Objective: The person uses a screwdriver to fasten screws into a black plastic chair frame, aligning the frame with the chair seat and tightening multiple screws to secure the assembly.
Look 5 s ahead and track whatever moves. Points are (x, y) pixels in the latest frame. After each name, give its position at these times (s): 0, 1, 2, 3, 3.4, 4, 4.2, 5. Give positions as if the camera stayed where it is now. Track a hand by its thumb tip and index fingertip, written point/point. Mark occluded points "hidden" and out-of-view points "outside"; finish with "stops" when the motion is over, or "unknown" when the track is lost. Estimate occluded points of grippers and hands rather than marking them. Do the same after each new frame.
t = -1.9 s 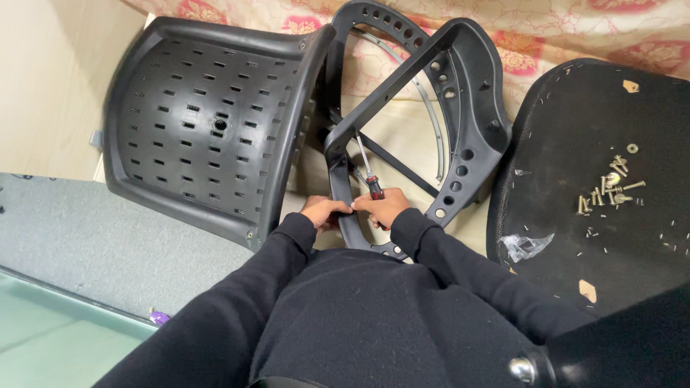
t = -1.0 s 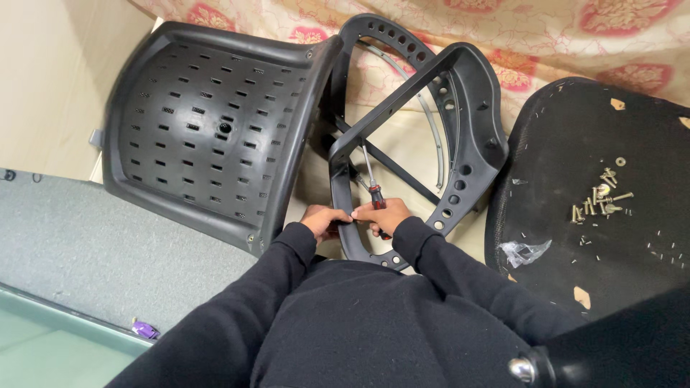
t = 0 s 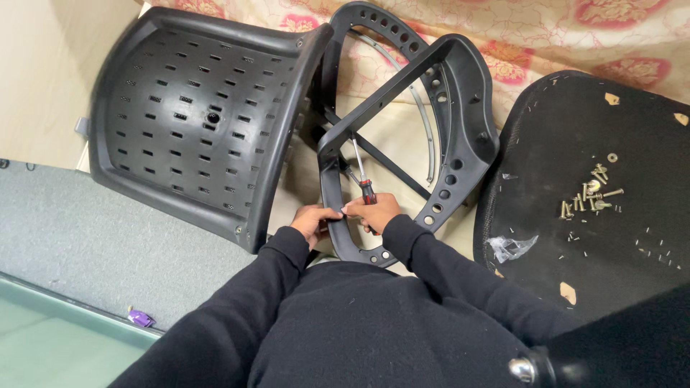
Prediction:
left hand: (338, 214)/(339, 212) (334, 207)/(337, 207) (338, 204)/(342, 199) stops
right hand: (348, 209)/(349, 209) (368, 204)/(369, 196) (376, 196)/(381, 177) (373, 198)/(378, 179) (373, 200)/(374, 183) stops

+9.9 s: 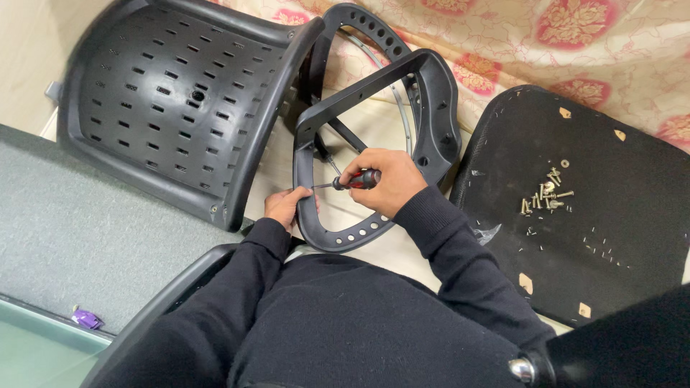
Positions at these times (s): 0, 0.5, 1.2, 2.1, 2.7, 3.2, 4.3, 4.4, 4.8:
red and black screwdriver: (347, 182) (347, 182) (328, 179) (326, 176) (319, 187) (320, 173) (328, 170) (328, 171) (322, 168)
right hand: (353, 191)/(346, 180) (355, 191)/(345, 182) (324, 168)/(339, 164) (323, 168)/(348, 166) (317, 197)/(330, 187) (323, 180)/(321, 155) (343, 175)/(327, 161) (342, 179)/(329, 164) (321, 171)/(336, 159)

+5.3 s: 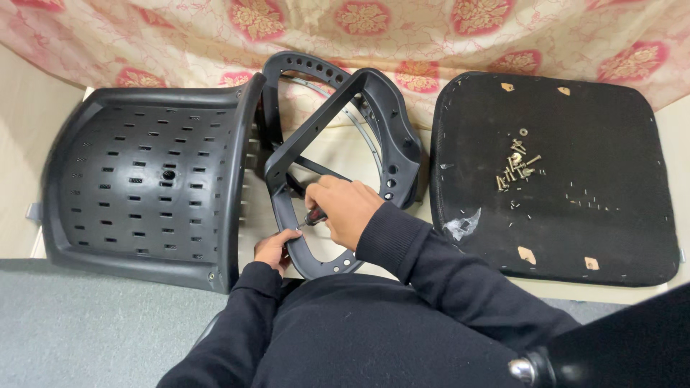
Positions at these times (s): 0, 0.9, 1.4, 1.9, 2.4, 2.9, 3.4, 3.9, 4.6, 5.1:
red and black screwdriver: (314, 217) (307, 219) (302, 219) (310, 230) (303, 230) (307, 231) (304, 222) (301, 232) stops
black plastic chair armrest frame: (323, 116) (318, 115) (314, 118) (311, 116) (309, 119) (305, 120) (307, 120) (306, 119) (309, 123) (312, 123)
right hand: (328, 220)/(316, 208) (315, 224)/(307, 211) (294, 225)/(315, 207) (328, 229)/(315, 224) (298, 239)/(316, 219) (319, 235)/(310, 227) (301, 226)/(313, 208) (312, 235)/(302, 221) (289, 239)/(300, 215) (310, 229)/(292, 222)

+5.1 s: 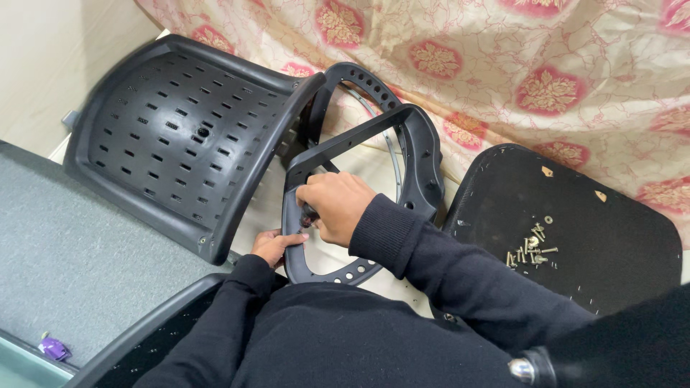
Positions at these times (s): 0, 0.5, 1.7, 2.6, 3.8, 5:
right hand: (321, 220)/(308, 207) (311, 223)/(308, 207) (307, 222)/(306, 207) (303, 222)/(302, 207) (303, 227)/(303, 210) (291, 225)/(313, 204)

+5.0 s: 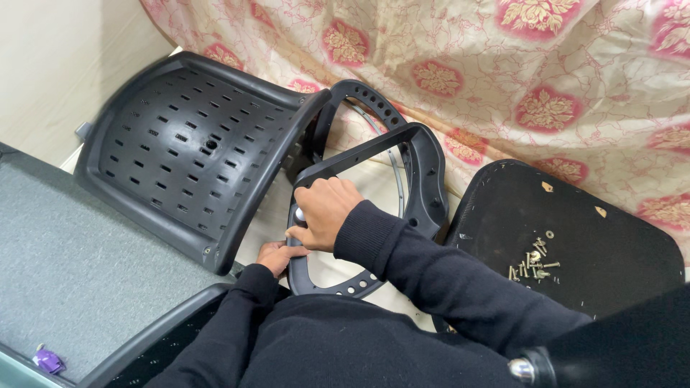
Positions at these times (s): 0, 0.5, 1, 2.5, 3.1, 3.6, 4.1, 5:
red and black screwdriver: (301, 217) (302, 218) (313, 215) (322, 228) stops
right hand: (294, 232)/(316, 212) (291, 231)/(317, 213) (301, 219)/(333, 213) (341, 232)/(328, 218) stops

